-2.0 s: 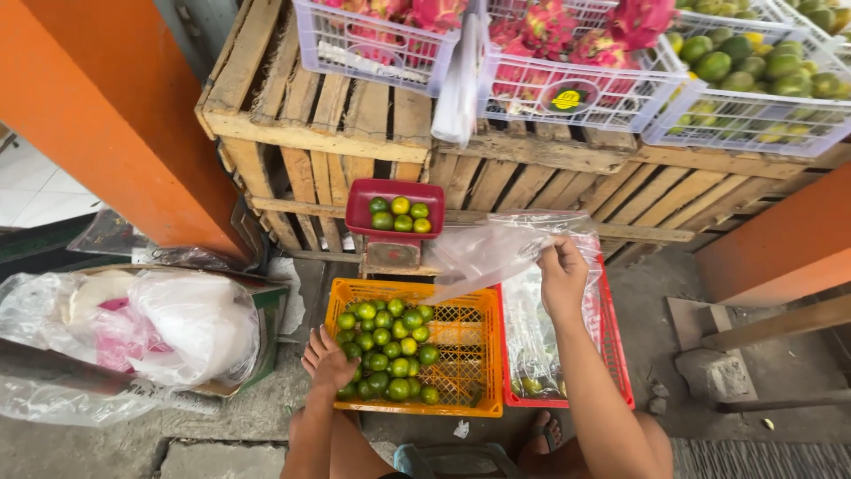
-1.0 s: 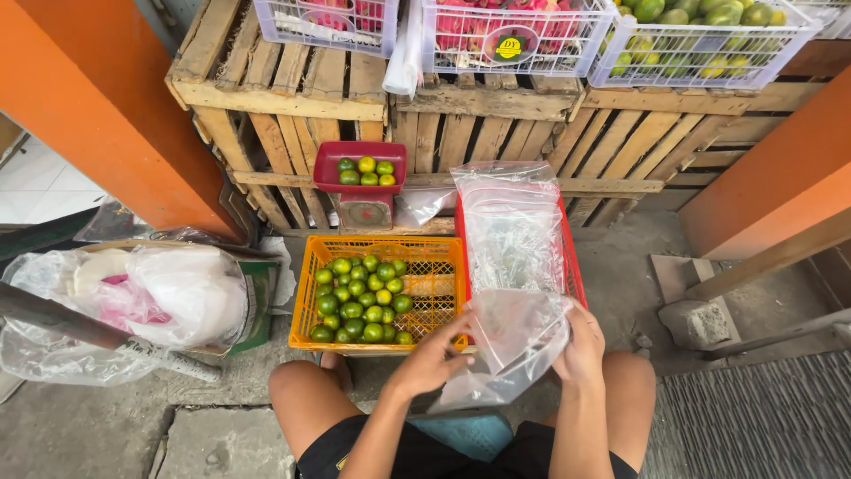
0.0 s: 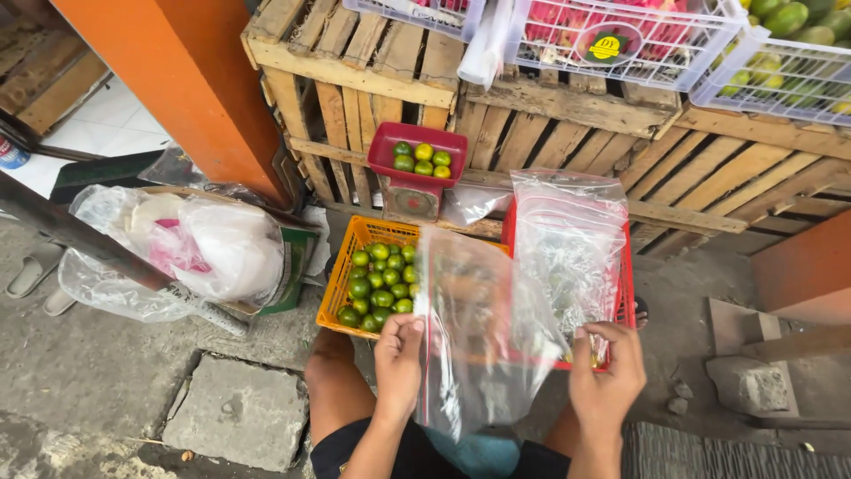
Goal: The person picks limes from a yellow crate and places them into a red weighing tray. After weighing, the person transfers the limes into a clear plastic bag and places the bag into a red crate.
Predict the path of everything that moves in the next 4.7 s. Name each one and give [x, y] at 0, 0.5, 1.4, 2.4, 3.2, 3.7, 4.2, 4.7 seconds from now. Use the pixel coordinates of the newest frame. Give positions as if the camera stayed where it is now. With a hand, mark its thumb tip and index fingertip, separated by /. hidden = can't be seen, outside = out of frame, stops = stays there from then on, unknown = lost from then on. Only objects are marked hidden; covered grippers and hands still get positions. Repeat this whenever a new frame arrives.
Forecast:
clear plastic zip bag: [479, 333] [430, 305] [431, 326] [471, 333] [474, 344] [505, 240] [453, 254] [465, 271]
left hand: [418, 321]/[421, 323] [447, 296]/[437, 293] [348, 307]/[350, 291] [383, 312]/[384, 294] [393, 311]/[393, 310] [402, 234]/[386, 230] [397, 305]/[385, 301] [409, 322]/[398, 320]
right hand: [585, 330]/[586, 329] [468, 311]/[466, 302] [517, 334]/[527, 314] [559, 331]/[568, 325] [564, 324]/[563, 326] [597, 241]/[617, 195] [526, 308]/[538, 304] [546, 323]/[554, 313]

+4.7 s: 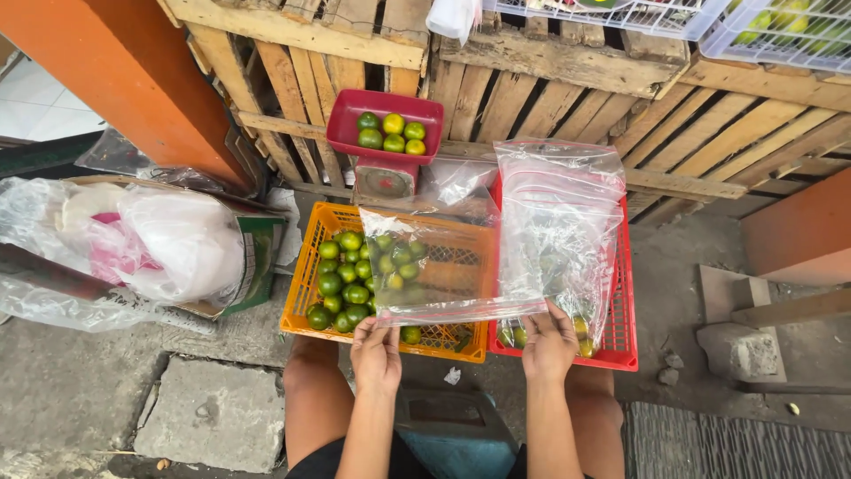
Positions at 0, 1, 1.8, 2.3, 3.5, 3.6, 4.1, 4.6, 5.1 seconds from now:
clear plastic zip bag: [447, 261] [466, 298] [438, 262] [441, 269] [473, 270] [480, 265] [445, 287] [453, 284] [460, 313]
left hand: [386, 322]/[375, 320] [396, 310]/[382, 299] [378, 323]/[379, 315] [385, 323]/[380, 314] [357, 274]/[349, 252] [358, 279]/[341, 279] [377, 329]/[373, 321] [372, 306]/[371, 300] [389, 300]/[387, 306]
right hand: [538, 314]/[547, 303] [563, 322]/[560, 296] [520, 320]/[527, 306] [529, 312]/[536, 301] [573, 284]/[590, 237] [579, 319]/[623, 272] [512, 327]/[520, 306] [521, 326]/[534, 311] [542, 312]/[537, 311]

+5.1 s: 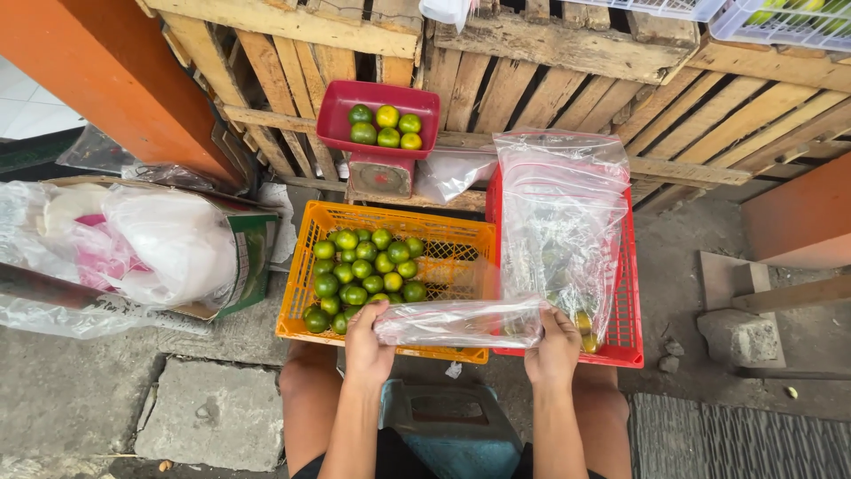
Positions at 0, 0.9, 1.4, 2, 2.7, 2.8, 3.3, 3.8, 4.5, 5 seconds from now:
clear plastic zip bag: [460, 313] [453, 286] [454, 293] [461, 309] [474, 339] [477, 340] [450, 324] [449, 319] [439, 313] [442, 309]
left hand: [387, 302]/[385, 309] [353, 312]/[347, 300] [368, 328]/[374, 293] [390, 339]/[384, 320] [389, 338]/[387, 331] [401, 354]/[391, 330] [361, 328]/[360, 319] [402, 330]/[365, 308] [441, 355]/[400, 296] [464, 357]/[439, 314]
right hand: [545, 310]/[539, 308] [551, 317]/[558, 312] [558, 310]/[550, 295] [549, 315]/[551, 300] [572, 320]/[573, 323] [575, 319]/[572, 325] [525, 345]/[533, 315] [535, 337]/[528, 308] [499, 346]/[506, 331] [457, 316]/[464, 263]

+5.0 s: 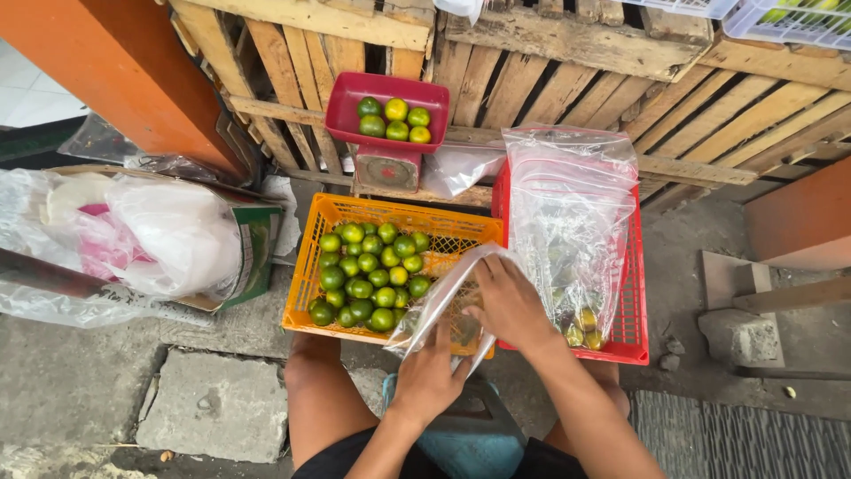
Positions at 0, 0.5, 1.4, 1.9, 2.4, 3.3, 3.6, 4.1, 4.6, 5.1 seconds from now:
clear plastic zip bag: [449, 309] [467, 255] [486, 297] [492, 321] [499, 322] [500, 310] [479, 333] [465, 307] [470, 282] [460, 292]
left hand: [471, 357]/[447, 314] [429, 322]/[389, 296] [408, 319]/[408, 306] [421, 318]/[421, 321] [432, 329]/[421, 326] [396, 345]/[409, 319] [494, 373]/[492, 378] [431, 349]/[439, 293] [480, 321]/[455, 294] [486, 326]/[475, 328]
right hand: [464, 316]/[472, 262] [465, 309]/[512, 245] [576, 323]/[580, 313] [569, 317]/[562, 317] [561, 336]/[581, 298] [582, 306]/[586, 313] [553, 300]/[557, 299] [506, 296]/[516, 256] [466, 291]/[462, 234] [452, 303]/[441, 254]

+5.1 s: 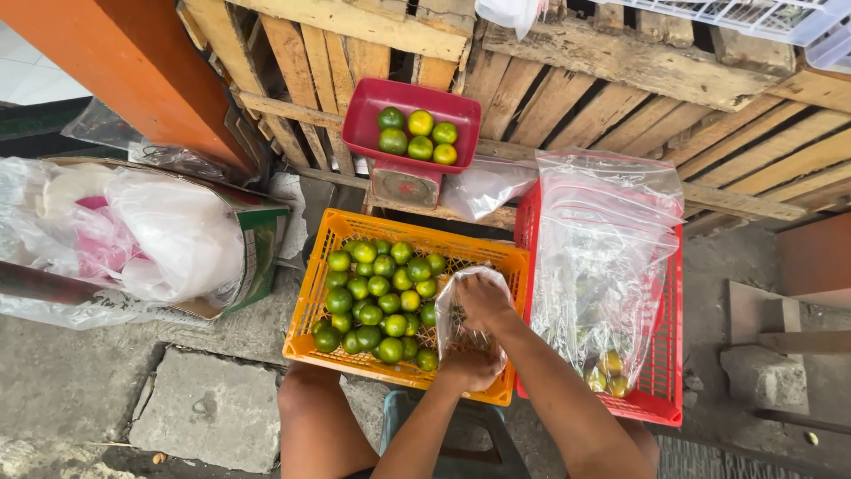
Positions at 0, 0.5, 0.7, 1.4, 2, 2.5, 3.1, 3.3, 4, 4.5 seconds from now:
yellow-orange lime: [444, 154] [444, 154] [444, 154] [444, 154] [444, 154] [446, 148] [454, 129] [456, 249] [474, 285] [484, 305]
left hand: [501, 361]/[487, 359] [491, 366]/[487, 377] [429, 360]/[437, 347] [362, 314]/[304, 288] [362, 314]/[306, 287] [361, 312]/[306, 288] [357, 312]/[305, 289] [357, 312]/[306, 288] [352, 320]/[306, 293] [352, 320]/[303, 291]
right hand: [464, 329]/[455, 275] [453, 328]/[446, 312] [473, 357]/[467, 343] [482, 368]/[482, 369] [482, 291]/[472, 288] [442, 150]/[461, 145] [438, 144]/[454, 120] [453, 259]/[441, 251] [473, 323]/[473, 318] [452, 176]/[454, 172]

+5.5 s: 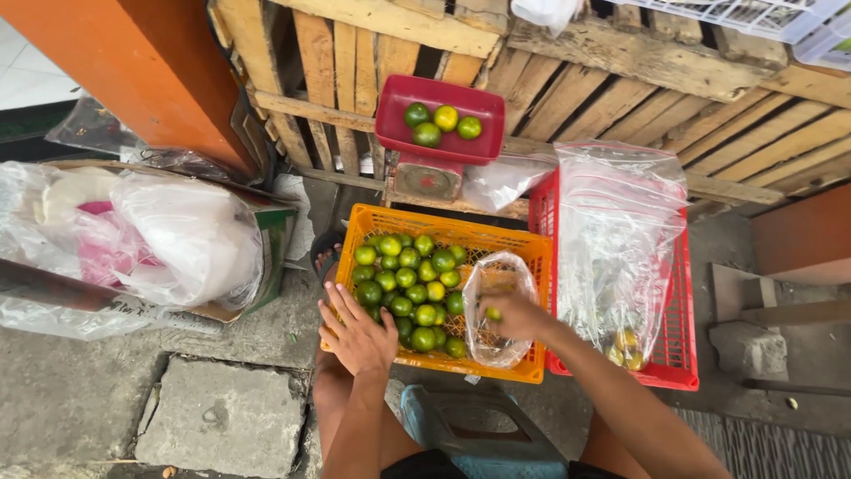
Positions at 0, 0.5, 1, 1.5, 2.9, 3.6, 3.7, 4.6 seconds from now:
yellow-green lime: [493, 313] [498, 329] [501, 344] stops
green lime: [468, 128] [468, 128] [468, 128] [467, 128] [498, 321] [504, 324] stops
right hand: [490, 330]/[481, 319] [496, 340]/[487, 344] [484, 157]/[477, 148] [460, 139]/[467, 117] [490, 347]/[487, 335] [482, 314]/[477, 300] [484, 281]/[481, 269] [411, 134]/[441, 127]

